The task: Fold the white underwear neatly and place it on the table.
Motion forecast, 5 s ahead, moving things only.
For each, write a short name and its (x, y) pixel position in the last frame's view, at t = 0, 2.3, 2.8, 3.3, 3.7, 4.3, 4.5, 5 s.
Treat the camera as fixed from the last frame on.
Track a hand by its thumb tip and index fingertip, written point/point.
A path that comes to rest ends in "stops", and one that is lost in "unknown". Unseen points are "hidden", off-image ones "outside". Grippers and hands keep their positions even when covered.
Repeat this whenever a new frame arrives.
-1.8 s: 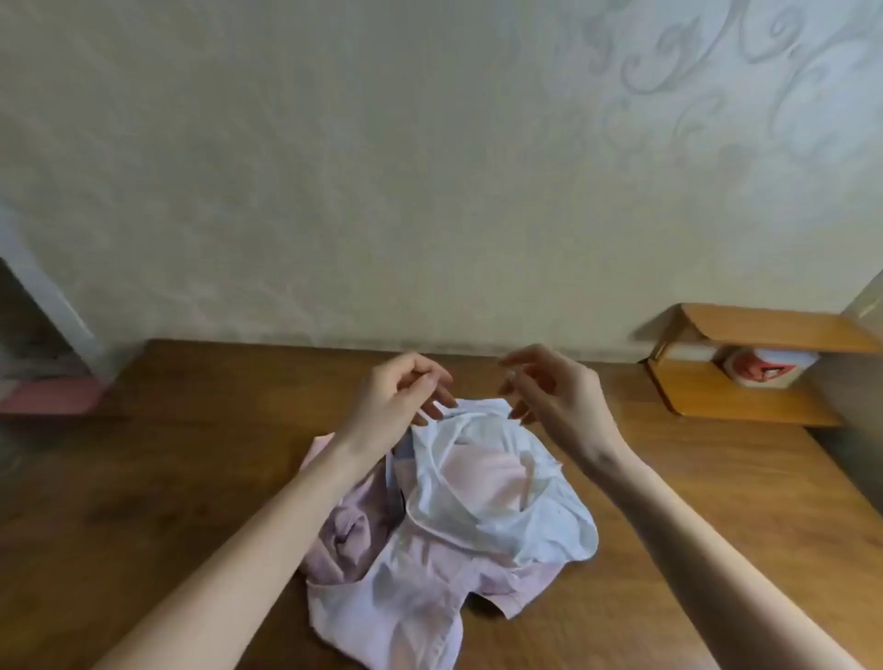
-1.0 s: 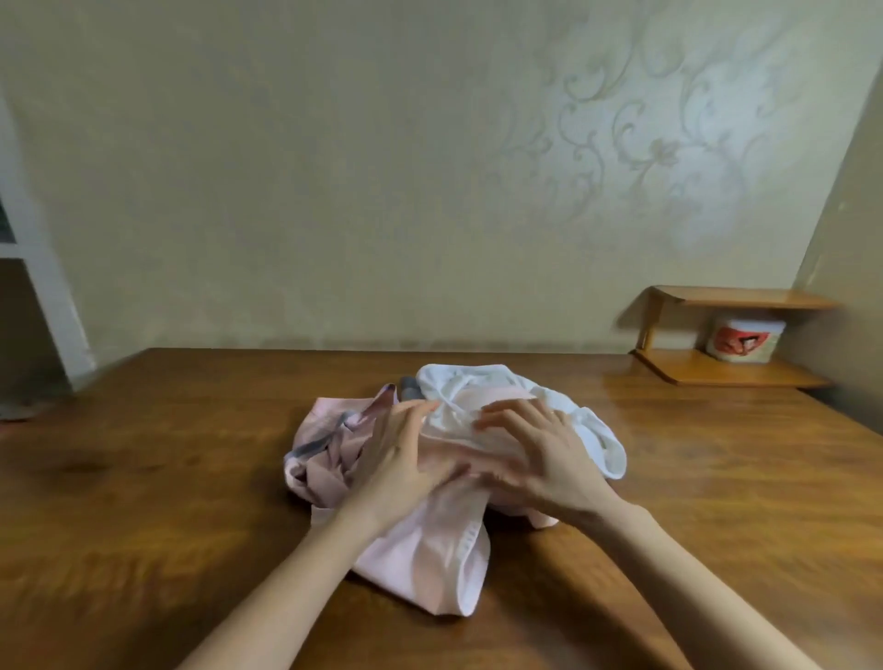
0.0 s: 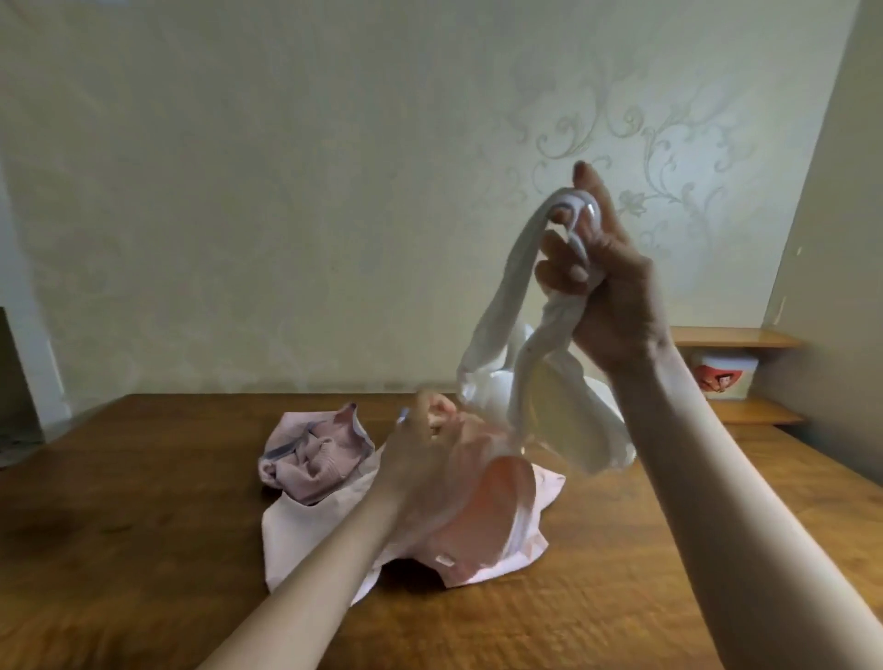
white underwear top: (549, 366) hidden (458, 423) (450, 417) (470, 440) (470, 438) (473, 426) (457, 410)

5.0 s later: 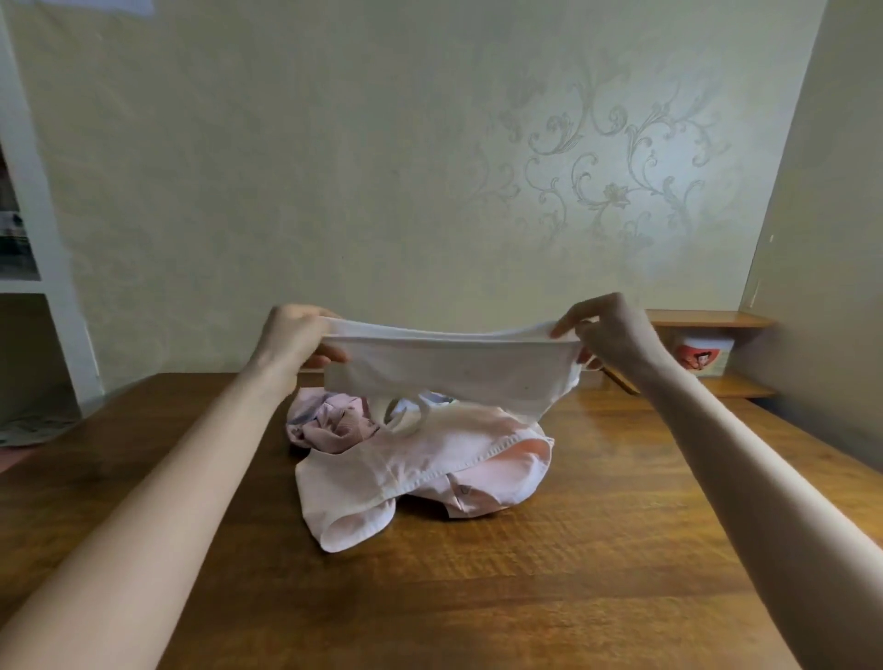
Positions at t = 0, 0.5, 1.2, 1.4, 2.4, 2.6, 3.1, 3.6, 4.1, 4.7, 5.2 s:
white underwear top: (455, 369) (436, 374) (449, 387) (450, 350) (455, 424) (444, 402) (477, 385) (487, 392) (474, 432) (477, 451) (500, 438)
left hand: (316, 332)/(344, 328) (335, 291)/(334, 309) (314, 340)/(305, 338) (309, 310)/(274, 303) (472, 382)/(452, 353) (446, 333)/(450, 318) (445, 380)/(460, 388) (449, 432)/(482, 461) (394, 446)/(395, 452) (391, 494)/(396, 436) (379, 444)/(392, 432)
right hand: (591, 328)/(551, 326) (577, 345)/(560, 316) (595, 344)/(598, 341) (614, 299)/(625, 304) (448, 340)/(457, 327) (455, 353)/(458, 335) (476, 318)/(477, 325) (512, 330)/(497, 331) (518, 412)/(521, 404) (520, 440)/(532, 441) (537, 426)/(526, 407)

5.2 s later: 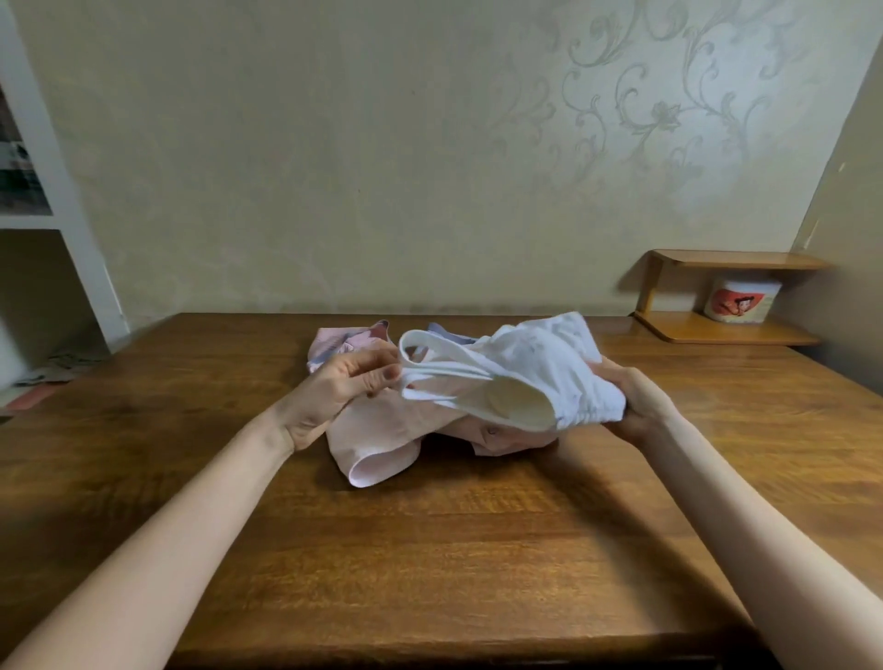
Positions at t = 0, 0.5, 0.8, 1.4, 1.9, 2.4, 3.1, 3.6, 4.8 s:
white underwear top: (531, 376) (578, 475) (558, 482) (566, 485) (562, 483) (560, 491) (553, 476) (450, 422) (296, 371)
left hand: (406, 377)/(417, 368) (436, 437)/(444, 424) (428, 421)/(428, 407) (406, 448)/(425, 434) (394, 429)/(407, 428) (401, 443)/(419, 418) (442, 406)/(427, 425) (331, 303)/(321, 274) (283, 303)/(296, 291)
right hand: (572, 365)/(557, 347) (557, 385)/(563, 361) (477, 414)/(482, 414) (512, 393)/(534, 400) (516, 396)/(539, 403) (497, 443)/(477, 429) (573, 429)/(580, 429) (498, 406)/(486, 386) (356, 361)/(345, 323)

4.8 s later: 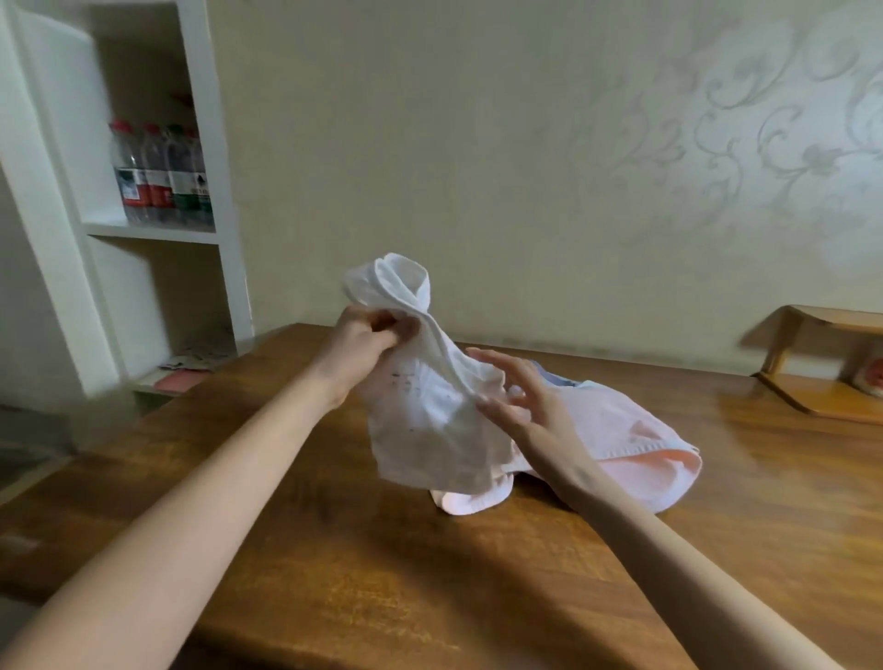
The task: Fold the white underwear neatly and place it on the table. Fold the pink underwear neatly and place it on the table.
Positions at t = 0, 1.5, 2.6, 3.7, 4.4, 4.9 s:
white underwear top: (430, 401) (402, 488) stops
pink underwear top: (600, 442) (578, 435) (614, 445) (589, 489) (705, 503) (650, 460)
left hand: (409, 330)/(424, 321) (510, 476)/(521, 365) (570, 296)/(582, 313) (481, 416)/(475, 403) (546, 416)/(518, 420) (512, 372)/(506, 374)
right hand: (475, 395)/(468, 356) (565, 353)/(570, 373) (631, 383)/(653, 372) (675, 431)/(667, 436) (790, 466)/(809, 487) (778, 450)/(803, 465)

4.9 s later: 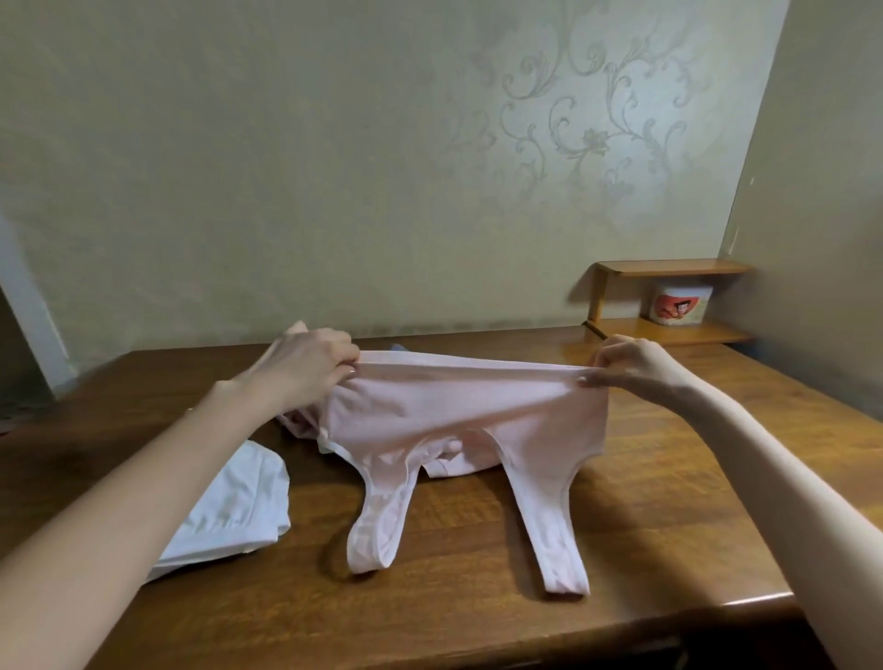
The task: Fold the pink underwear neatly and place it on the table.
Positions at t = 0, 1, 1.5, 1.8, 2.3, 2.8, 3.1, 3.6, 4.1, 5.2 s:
pink underwear top: (469, 412) (453, 388) (440, 395) (432, 387) (436, 362) (468, 342) (457, 357) (334, 314) (287, 447) (317, 446)
light blue vest: (344, 429) (344, 429) (344, 429) (344, 429) (344, 429) (344, 429) (344, 429) (344, 429) (344, 429) (466, 391)
left hand: (357, 360)/(354, 363) (308, 344)/(339, 343) (466, 318)/(452, 305) (429, 317)/(438, 303) (400, 322)/(396, 315) (357, 364)/(372, 383) (335, 347)/(336, 357) (256, 313)/(343, 352) (290, 434)/(282, 417) (271, 470)/(270, 431)
right hand: (577, 381)/(595, 388) (582, 355)/(567, 338) (447, 301)/(451, 301) (425, 308)/(435, 300) (448, 299)/(467, 297) (509, 297)/(507, 297) (509, 332)/(497, 328) (412, 295)/(395, 277) (348, 435)/(355, 433) (424, 422)/(415, 405)

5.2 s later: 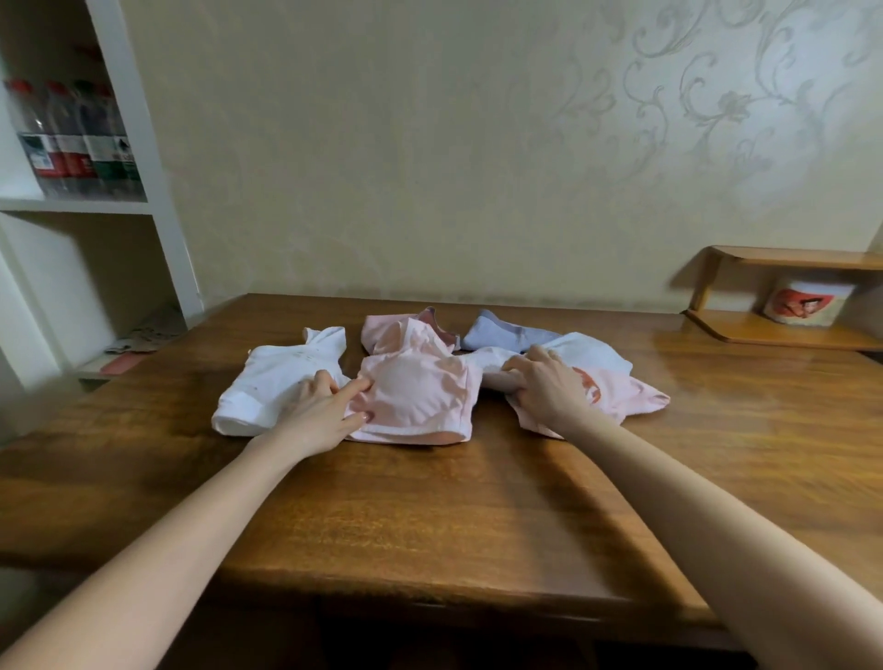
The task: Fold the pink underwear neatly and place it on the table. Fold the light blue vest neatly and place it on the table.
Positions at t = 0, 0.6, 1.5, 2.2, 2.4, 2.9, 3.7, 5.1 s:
light blue vest: (566, 359) (579, 262) (535, 292) (528, 283) (577, 282) (557, 330) (551, 332) (575, 297)
pink printed panties: (607, 398) (607, 398) (615, 392) (676, 351) stops
left hand: (371, 408)/(370, 375) (380, 383)/(387, 365) (481, 255)/(499, 268) (424, 193)/(455, 222) (482, 222)/(490, 231) (464, 207)/(487, 207) (429, 128)/(455, 114) (496, 362)/(521, 337)
right hand: (511, 387)/(502, 370) (601, 270)/(605, 271) (588, 368)/(581, 364) (537, 290)/(541, 293) (584, 201)/(576, 217) (593, 226)/(618, 222) (580, 207)/(555, 215) (626, 209)/(617, 173)

